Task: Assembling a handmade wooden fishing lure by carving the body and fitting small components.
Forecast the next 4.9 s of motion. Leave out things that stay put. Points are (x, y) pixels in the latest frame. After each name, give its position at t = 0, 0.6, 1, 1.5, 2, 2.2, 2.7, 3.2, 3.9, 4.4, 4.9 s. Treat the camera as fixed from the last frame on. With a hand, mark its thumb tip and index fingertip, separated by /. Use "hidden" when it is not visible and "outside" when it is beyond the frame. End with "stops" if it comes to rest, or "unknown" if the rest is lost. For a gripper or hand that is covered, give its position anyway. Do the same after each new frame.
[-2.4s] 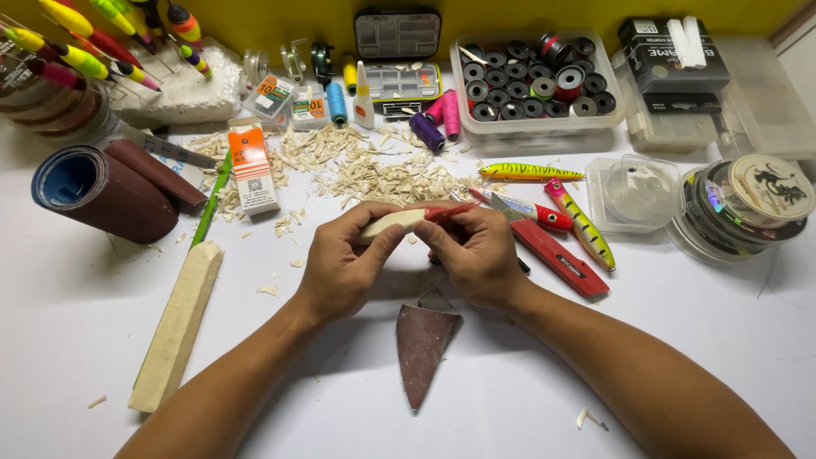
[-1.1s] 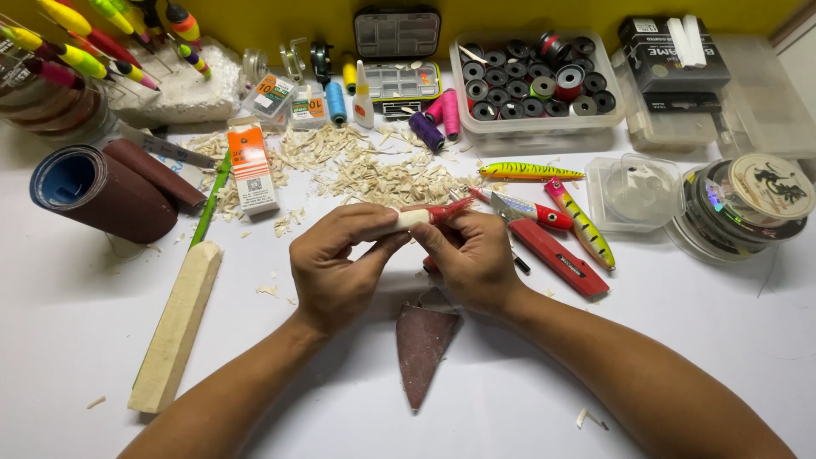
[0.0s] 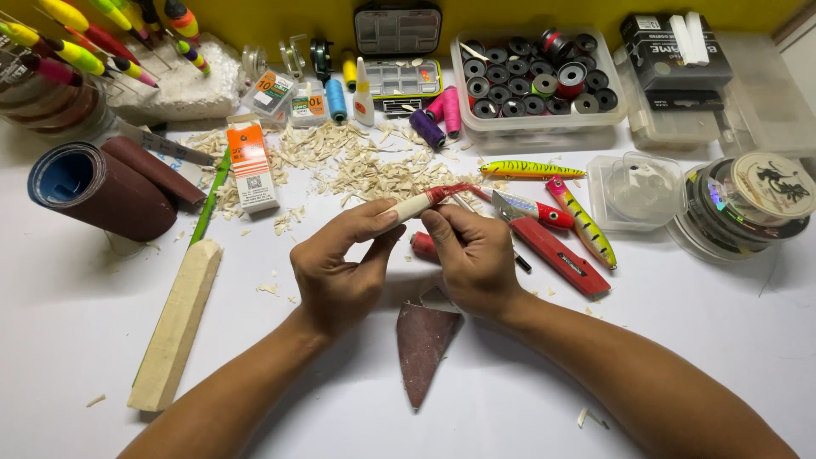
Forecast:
carved wooden lure body with red thread tail: (405, 210) (411, 223) (408, 217) (407, 219) (394, 208) (393, 204) (399, 218) (383, 198) (381, 198) (393, 215) (387, 209)
left hand: (403, 224)/(397, 216) (416, 237)/(407, 195) (402, 223)/(400, 209) (408, 225)/(407, 197) (393, 218)/(383, 209) (389, 214)/(384, 202) (390, 224)/(391, 202) (373, 203)/(374, 186) (371, 205)/(370, 185) (384, 224)/(383, 201) (377, 213)/(380, 194)
right hand: (429, 208)/(423, 246) (417, 209)/(427, 246) (408, 213)/(432, 261) (413, 207)/(413, 238) (415, 211)/(402, 236) (422, 208)/(408, 224) (442, 197)/(428, 207) (420, 223)/(412, 226) (417, 229)/(405, 233) (431, 212)/(418, 214) (433, 216)/(410, 211)

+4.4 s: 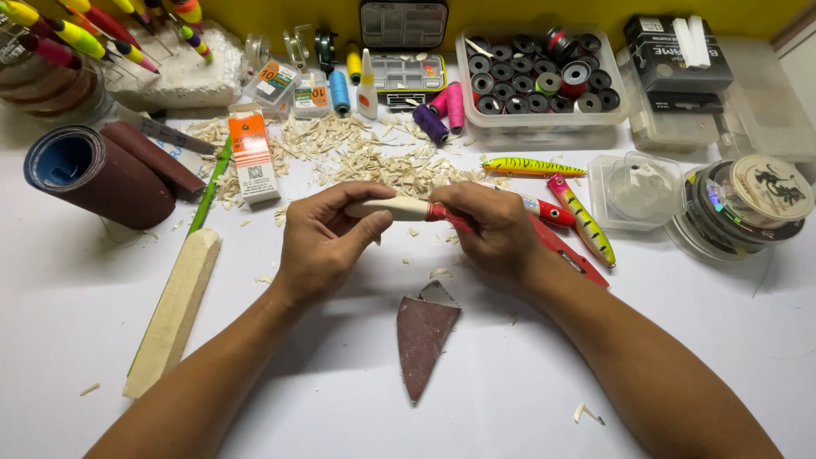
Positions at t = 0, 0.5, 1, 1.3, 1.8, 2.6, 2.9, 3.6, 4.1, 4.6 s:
carved wooden lure body with red thread tail: (399, 208) (393, 202) (380, 190) (403, 216) (389, 202) (397, 210) (387, 201) (394, 210) (387, 200) (390, 203)
left hand: (389, 217)/(389, 194) (383, 206)/(387, 187) (371, 196)/(369, 175) (397, 220)/(399, 200) (383, 203)/(382, 183) (389, 212)/(393, 192) (379, 206)/(380, 187) (388, 215)/(392, 196) (380, 204)/(379, 186) (383, 208)/(385, 190)
right hand: (437, 206)/(424, 208) (439, 210)/(416, 204) (418, 227)/(410, 233) (449, 199)/(427, 197) (438, 214)/(412, 206) (443, 201)/(427, 206) (430, 212)/(434, 215) (439, 199)/(425, 202) (428, 209)/(433, 215) (439, 202)/(420, 202)

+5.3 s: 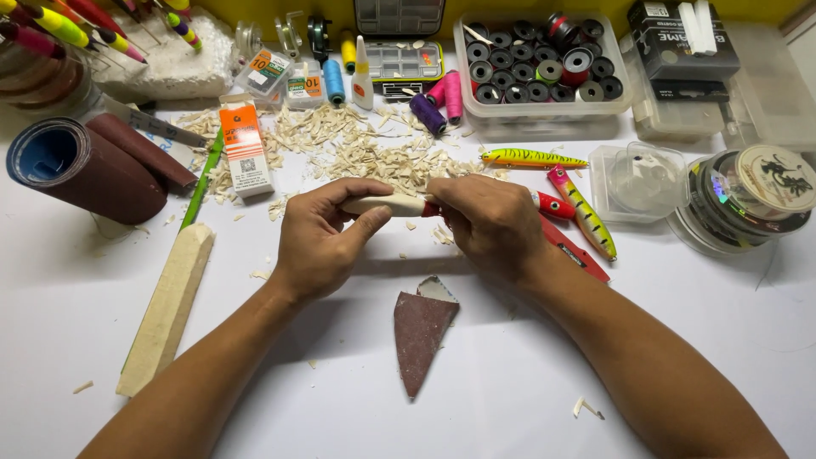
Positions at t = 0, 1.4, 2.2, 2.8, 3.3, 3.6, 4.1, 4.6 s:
carved wooden lure body with red thread tail: (391, 204) (392, 203) (393, 204) (379, 187) (403, 208) (387, 188) (401, 211) (390, 201)
left hand: (385, 210)/(389, 191) (386, 206)/(388, 187) (385, 206)/(389, 189) (370, 193)/(368, 175) (394, 212)/(399, 197) (378, 198)/(373, 177) (395, 213)/(396, 211) (385, 211)/(379, 197)
right hand: (435, 193)/(425, 203) (439, 194)/(424, 196) (433, 194)/(427, 202) (416, 215)/(417, 221) (438, 191)/(426, 199) (425, 200)/(434, 213) (444, 199)/(414, 196) (430, 202)/(427, 209)

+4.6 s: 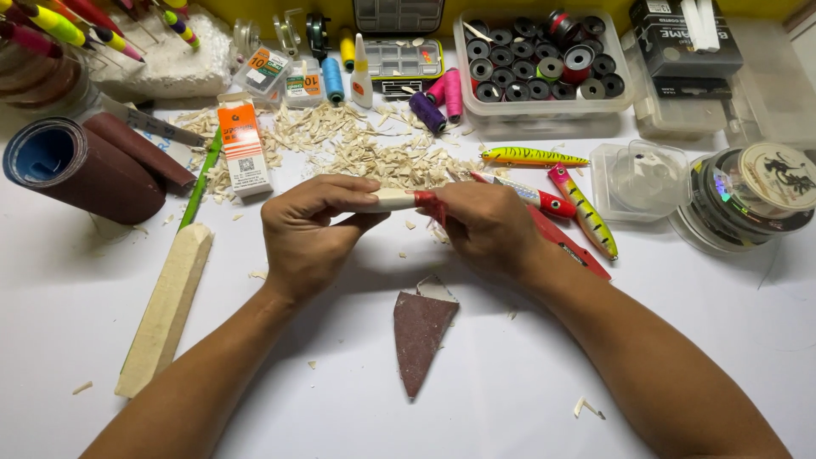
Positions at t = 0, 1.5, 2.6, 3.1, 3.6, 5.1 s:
left hand: (384, 210)/(377, 197) (376, 202)/(366, 191) (380, 207)/(373, 213) (371, 199)/(363, 197) (375, 205)/(367, 197) (373, 200)/(373, 213)
right hand: (429, 202)/(426, 208) (420, 211)/(421, 216) (439, 203)/(413, 199) (410, 239)/(390, 231) (414, 223)/(412, 227) (420, 223)/(392, 216)

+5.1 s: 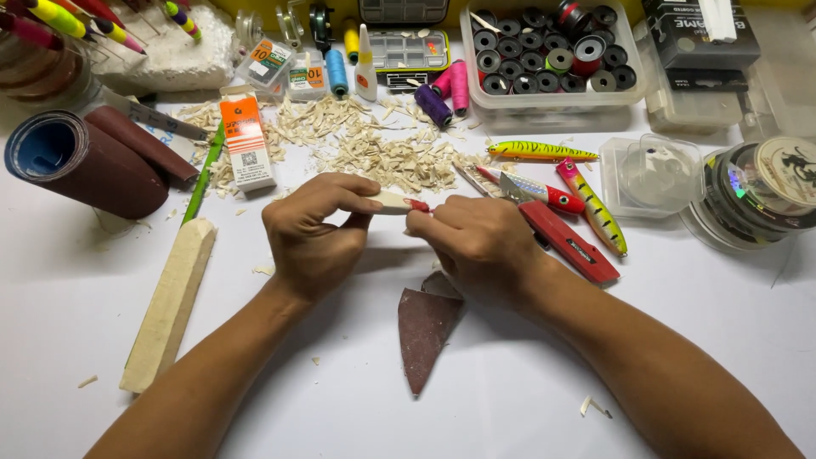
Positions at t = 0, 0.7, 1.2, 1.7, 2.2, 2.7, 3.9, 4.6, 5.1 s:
carved wooden lure body with red thread tail: (390, 204) (390, 205) (375, 190) (382, 198) (399, 213) (392, 202) (416, 196) (395, 193) (405, 204)
left hand: (377, 196)/(377, 209) (377, 198)/(379, 210) (364, 193)/(360, 187) (376, 198)/(366, 192) (387, 207)/(387, 216) (377, 199)/(378, 201) (407, 208)/(421, 186) (396, 194)/(396, 183) (408, 207)/(406, 197)
right hand: (425, 220)/(396, 212) (422, 225)/(398, 217) (417, 232)/(395, 224) (433, 202)/(424, 201) (442, 200)/(421, 200) (417, 230)/(397, 221) (415, 225)/(408, 231) (414, 244)/(432, 190) (428, 202)/(433, 190)

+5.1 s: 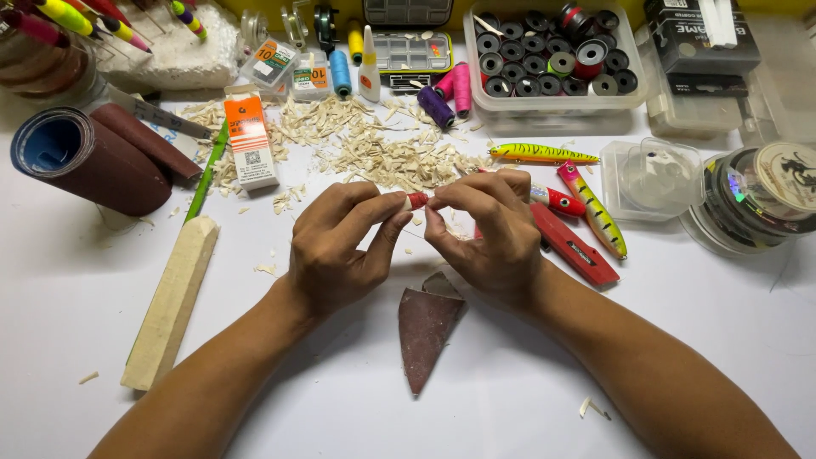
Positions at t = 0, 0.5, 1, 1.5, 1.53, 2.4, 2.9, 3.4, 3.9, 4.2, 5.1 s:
carved wooden lure body with red thread tail: (405, 204) (395, 194) (397, 194) (409, 211) (410, 214) (393, 199) (400, 217) (395, 204) (389, 197) (390, 196) (401, 204)
left hand: (408, 207)/(406, 197) (394, 194)/(394, 185) (396, 198)/(396, 187) (412, 213)/(418, 199) (413, 214)/(418, 201) (392, 204)/(394, 186) (407, 217)/(413, 204) (403, 199)/(403, 192) (382, 188)/(393, 185) (395, 192)/(393, 182) (403, 202)/(401, 197)
right hand: (428, 202)/(433, 191) (494, 160)/(514, 134) (391, 247)/(406, 210) (448, 177)/(433, 190) (448, 177)/(434, 191) (421, 207)/(417, 214) (432, 197)/(415, 198) (437, 208)/(411, 208) (423, 211)/(416, 215) (416, 221)/(404, 221) (431, 221)/(399, 215)

